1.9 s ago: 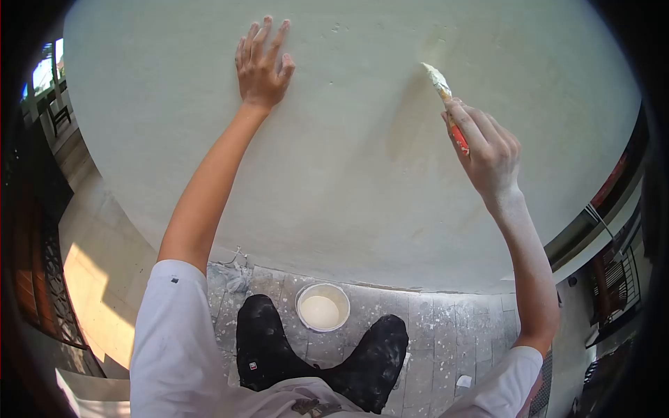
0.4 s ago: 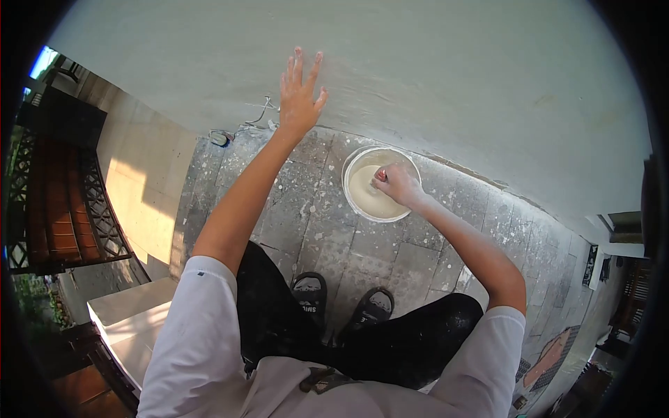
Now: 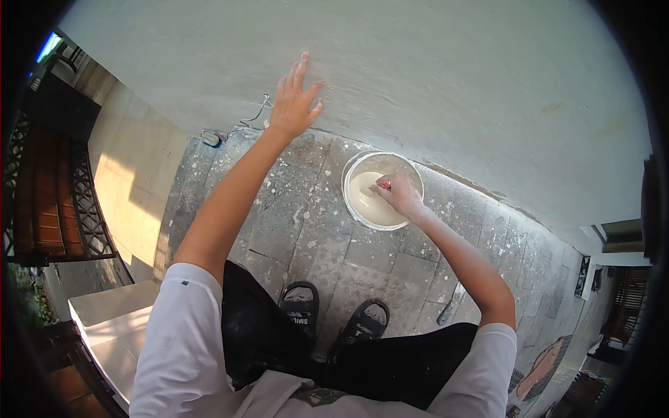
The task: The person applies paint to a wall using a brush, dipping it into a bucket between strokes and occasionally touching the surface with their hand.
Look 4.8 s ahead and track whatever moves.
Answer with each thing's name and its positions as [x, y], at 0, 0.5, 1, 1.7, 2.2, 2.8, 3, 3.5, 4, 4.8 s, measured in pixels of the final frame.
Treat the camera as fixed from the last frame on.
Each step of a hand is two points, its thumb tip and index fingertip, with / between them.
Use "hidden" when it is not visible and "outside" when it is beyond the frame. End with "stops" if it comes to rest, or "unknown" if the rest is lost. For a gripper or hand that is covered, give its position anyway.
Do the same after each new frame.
paintbrush with red handle: [380, 186] [411, 177] [440, 184] [496, 171] hidden hidden hidden hidden hidden hidden
white paint bucket: [383, 191] [383, 191] [384, 192] [507, 86] hidden hidden hidden hidden hidden hidden
left hand: [319, 100]/[324, 81] [354, 146]/[346, 146] [359, 166]/[348, 162] [487, 42]/[497, 101] unknown
right hand: [378, 189]/[383, 189] [428, 171]/[424, 174] [460, 185]/[454, 186] [528, 177]/[504, 173] unknown

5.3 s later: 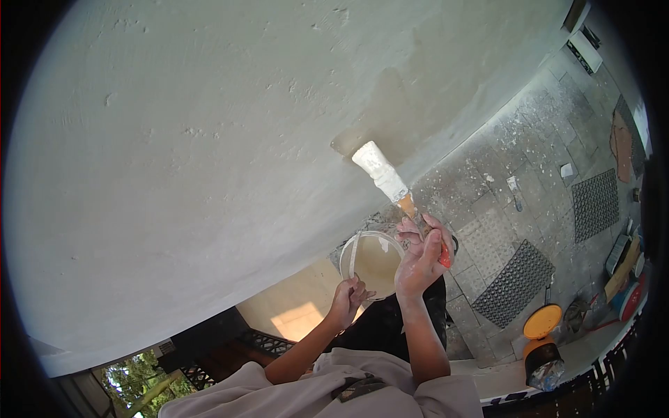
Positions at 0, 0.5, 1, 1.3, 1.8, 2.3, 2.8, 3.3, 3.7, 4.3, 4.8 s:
paintbrush with red handle: [407, 205] [410, 194] [418, 177] [430, 183] [432, 163] [407, 202] [414, 201] [434, 178] [448, 180] [433, 190] [447, 175]
white paint bucket: [372, 264] [373, 266] [374, 264] [376, 263] [375, 265] [372, 267] [375, 268] [382, 271] stops
right hand: [436, 231]/[423, 216] [446, 231]/[433, 209] [453, 213]/[438, 191] [465, 224]/[452, 199] [470, 197]/[455, 172] [436, 231]/[430, 212] [432, 219]/[425, 207] [435, 188]/[437, 180] [462, 199]/[457, 186] [445, 215]/[442, 198] [459, 194]/[454, 181]

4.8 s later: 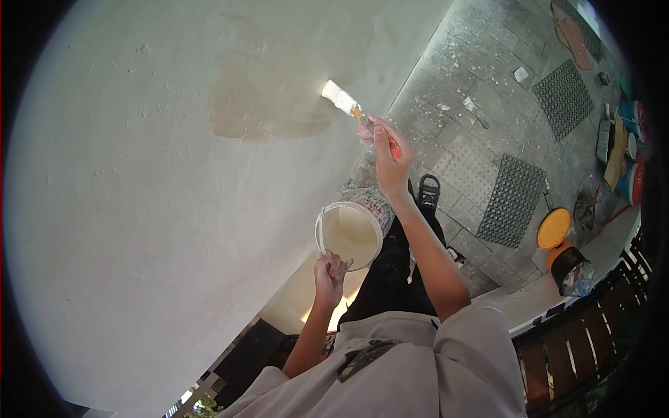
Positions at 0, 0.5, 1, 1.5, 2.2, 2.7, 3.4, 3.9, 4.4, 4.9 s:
paintbrush with red handle: [360, 115] [339, 126] [353, 121] [362, 140] [344, 159] [319, 341] [296, 298] [342, 289] [344, 285] [336, 178]
white paint bucket: [351, 233] [350, 234] [350, 233] [349, 237] [334, 264] [286, 336] [255, 355] [236, 352] [246, 338] [315, 262]
left hand: [329, 253]/[330, 264] [328, 252]/[330, 263] [328, 253]/[331, 262] [325, 256]/[328, 268] [309, 278]/[315, 290] [262, 326]/[283, 338] [229, 343]/[260, 345] [215, 338]/[235, 347] [223, 324]/[239, 332] [294, 275]/[300, 286]
right hand: [379, 128]/[370, 118] [362, 146]/[355, 131] [375, 133]/[366, 124] [375, 146]/[369, 138] [353, 166]/[351, 159] [332, 351]/[331, 333] [295, 305]/[300, 295] [372, 294]/[363, 282] [375, 294]/[366, 280] [366, 183]/[353, 175]

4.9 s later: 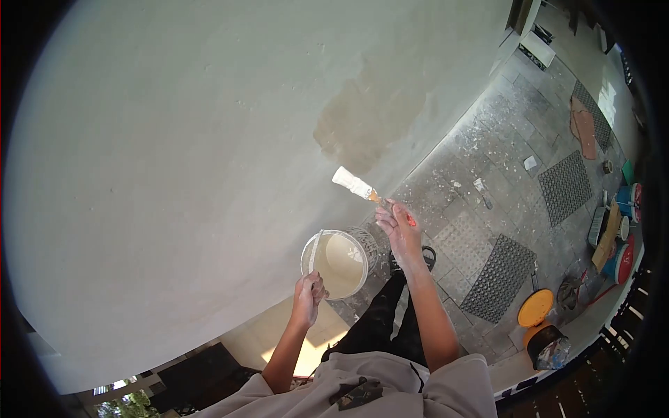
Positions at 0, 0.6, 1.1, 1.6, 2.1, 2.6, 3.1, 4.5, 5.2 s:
paintbrush with red handle: [375, 198] [371, 193] [356, 199] [369, 195] [345, 199] [372, 198] [351, 196] [374, 192] [349, 198]
left hand: [314, 270]/[315, 282] [312, 275]/[317, 285] [315, 274]/[318, 284] [317, 279]/[320, 288] [320, 278]/[319, 290] [322, 282]/[322, 291] [320, 284]/[319, 293] [311, 281]/[310, 289] [317, 281]/[315, 290]
right hand: [398, 205]/[388, 200] [378, 202]/[375, 198] [368, 216]/[365, 206] [373, 203]/[372, 198] [358, 215]/[355, 202] [378, 203]/[375, 200] [362, 214]/[361, 203] [378, 201]/[378, 196] [359, 215]/[358, 203]

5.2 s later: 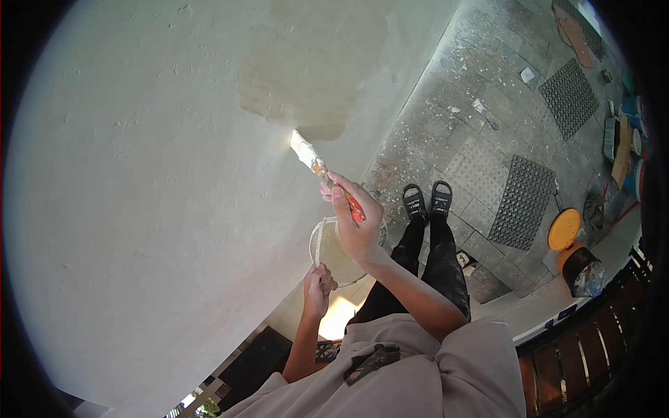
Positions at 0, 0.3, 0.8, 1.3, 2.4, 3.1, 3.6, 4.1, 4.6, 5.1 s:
paintbrush with red handle: [321, 171] [317, 166] [334, 158] [333, 173] [328, 305] [345, 298] [344, 284] [349, 347] [381, 278] [348, 240]
white paint bucket: [344, 250] [344, 251] [341, 260] [331, 286] [283, 397] [301, 395] [294, 392] [267, 384] [256, 362] [269, 322]
left hand: [322, 267]/[323, 276] [322, 267]/[324, 278] [323, 276]/[322, 286] [309, 298]/[311, 310] [236, 392]/[284, 384] [255, 390]/[307, 384] [250, 390]/[304, 380] [221, 371]/[270, 374] [212, 342]/[254, 350] [240, 306]/[267, 318]
right hand: [339, 190]/[334, 174] [339, 185]/[332, 171] [348, 169]/[343, 161] [350, 181]/[344, 170] [330, 320]/[324, 301] [340, 312]/[340, 291] [334, 299]/[334, 284] [360, 363]/[370, 336] [415, 283]/[407, 273] [388, 242]/[378, 233]

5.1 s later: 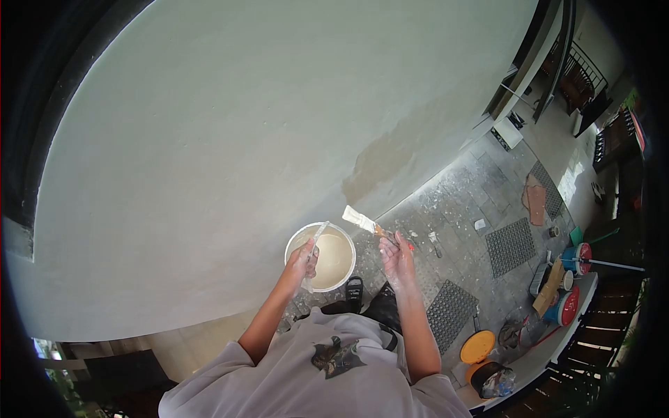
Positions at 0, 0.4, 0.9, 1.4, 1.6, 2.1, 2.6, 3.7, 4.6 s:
paintbrush with red handle: [379, 231] [370, 197] [369, 192] [370, 190] [369, 200] [363, 204] [364, 206] [371, 200] [381, 189]
white paint bucket: [320, 257] [331, 257] [316, 272] [309, 285] [308, 286] stops
left hand: [310, 238]/[316, 256] [310, 256]/[316, 268] [301, 274]/[306, 283] [292, 284]/[297, 293] [293, 286]/[297, 294] [289, 288]/[292, 297] [290, 288]/[293, 297] [293, 289]/[295, 297] [295, 290]/[296, 298]
right hand: [400, 233]/[393, 233] [387, 207]/[379, 203] [384, 203]/[376, 198] [385, 201]/[377, 196] [383, 210]/[376, 207] [376, 213]/[370, 211] [376, 215]/[370, 212] [384, 209]/[377, 205] [392, 202]/[388, 195]

